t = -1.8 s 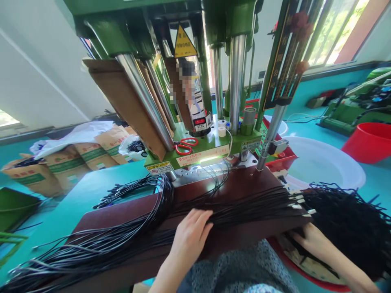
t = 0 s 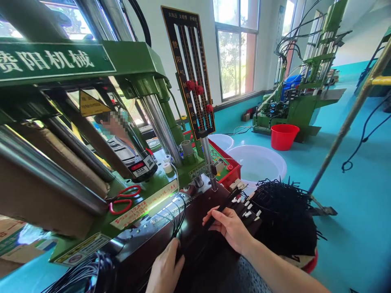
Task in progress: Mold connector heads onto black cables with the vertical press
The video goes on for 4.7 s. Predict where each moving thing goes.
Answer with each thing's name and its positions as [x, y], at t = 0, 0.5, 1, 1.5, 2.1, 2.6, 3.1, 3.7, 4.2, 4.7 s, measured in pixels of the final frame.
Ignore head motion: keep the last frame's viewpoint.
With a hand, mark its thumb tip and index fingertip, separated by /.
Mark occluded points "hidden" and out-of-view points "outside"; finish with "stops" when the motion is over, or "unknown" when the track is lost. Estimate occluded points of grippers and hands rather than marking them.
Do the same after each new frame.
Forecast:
bunch of black cables with metal plugs: [202, 232] [219, 240] [206, 279] [217, 280] [197, 287] outside outside [213, 288] [215, 287] [216, 285]
slotted metal jig bar: hidden hidden hidden hidden [192, 192] [203, 214] [207, 214] [213, 216] [207, 219] [209, 220]
right hand: [214, 211]/[210, 215] [214, 206]/[208, 215] [194, 270]/[187, 281] [193, 234]/[181, 232] [198, 198]/[191, 197] [221, 224]/[214, 224] [222, 225]/[216, 218] [223, 226]/[217, 216] [220, 231]/[214, 221] [221, 228]/[215, 221]

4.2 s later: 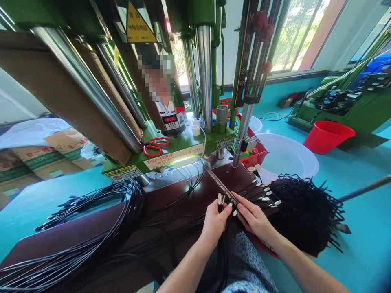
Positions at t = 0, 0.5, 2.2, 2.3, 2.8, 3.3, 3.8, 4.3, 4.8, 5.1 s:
bunch of black cables with metal plugs: [222, 242] [223, 241] [217, 231] [217, 230] [216, 230] [215, 231] [214, 231] [214, 232] [220, 225] [211, 211]
slotted metal jig bar: [224, 189] [227, 191] [222, 192] [224, 191] [220, 193] [220, 194] [217, 194] [216, 195] [228, 192] [203, 186]
right hand: [237, 203]/[230, 193] [239, 202]/[231, 194] [237, 206]/[230, 197] [239, 204]/[232, 195] [236, 205]/[228, 196] [237, 206]/[229, 197] [235, 206]/[228, 198] [234, 211]/[225, 200] [246, 199]/[240, 191] [220, 181]/[214, 183]

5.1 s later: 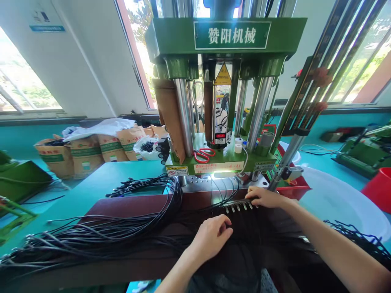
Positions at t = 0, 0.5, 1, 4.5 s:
bunch of black cables with metal plugs: [242, 232] [240, 222] stops
left hand: [230, 231]/[232, 228] [213, 199]/[213, 204] unknown
right hand: [254, 203]/[247, 204] [249, 202]/[241, 199] [248, 204]/[239, 200] [270, 202]/[272, 183]

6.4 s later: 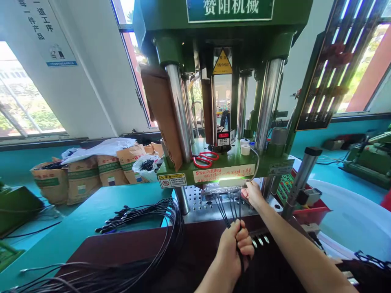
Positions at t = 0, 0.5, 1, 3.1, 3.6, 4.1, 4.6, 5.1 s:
bunch of black cables with metal plugs: [266, 260] [266, 260] [266, 260] [232, 218] [233, 221] stops
slotted metal jig bar: [258, 233] [258, 233] [258, 233] hidden [224, 190] [224, 192] [225, 192] hidden
slotted metal jig bar: [225, 190] [238, 208] [239, 213] [237, 210] [237, 210] [237, 210] hidden hidden
bunch of black cables with molded heads: [235, 224] [108, 224] [122, 221] [138, 214] stops
left hand: [240, 219]/[243, 226] [101, 217]/[103, 221] [127, 206]/[130, 210] [222, 199]/[222, 201] [212, 196]/[210, 189] [216, 191]/[214, 190] [215, 191]/[216, 191] [222, 189]/[223, 188]
right hand: [244, 178]/[242, 183] [259, 195]/[258, 198] [266, 216]/[260, 213] unknown

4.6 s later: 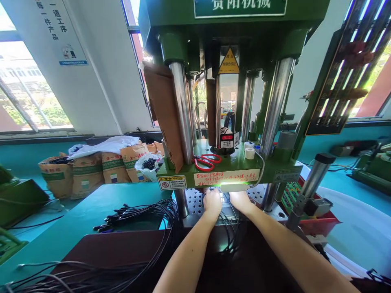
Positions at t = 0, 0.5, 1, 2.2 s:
left hand: [216, 195]/[217, 195] [224, 192]/[224, 192] [224, 191]/[223, 189] [226, 195]/[223, 189]
right hand: [232, 191]/[228, 189] [225, 192]/[224, 194] [224, 188]/[223, 188] [225, 195]/[224, 192]

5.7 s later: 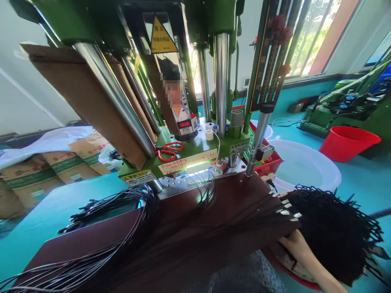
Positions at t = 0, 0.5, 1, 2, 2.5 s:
bunch of black cables with metal plugs: [226, 228] [226, 228] [226, 228] [222, 211] [238, 211]
right hand: [276, 232]/[276, 226] [276, 231]/[276, 226] [277, 231]/[275, 223] [267, 276]/[248, 247] [252, 196]/[243, 192]

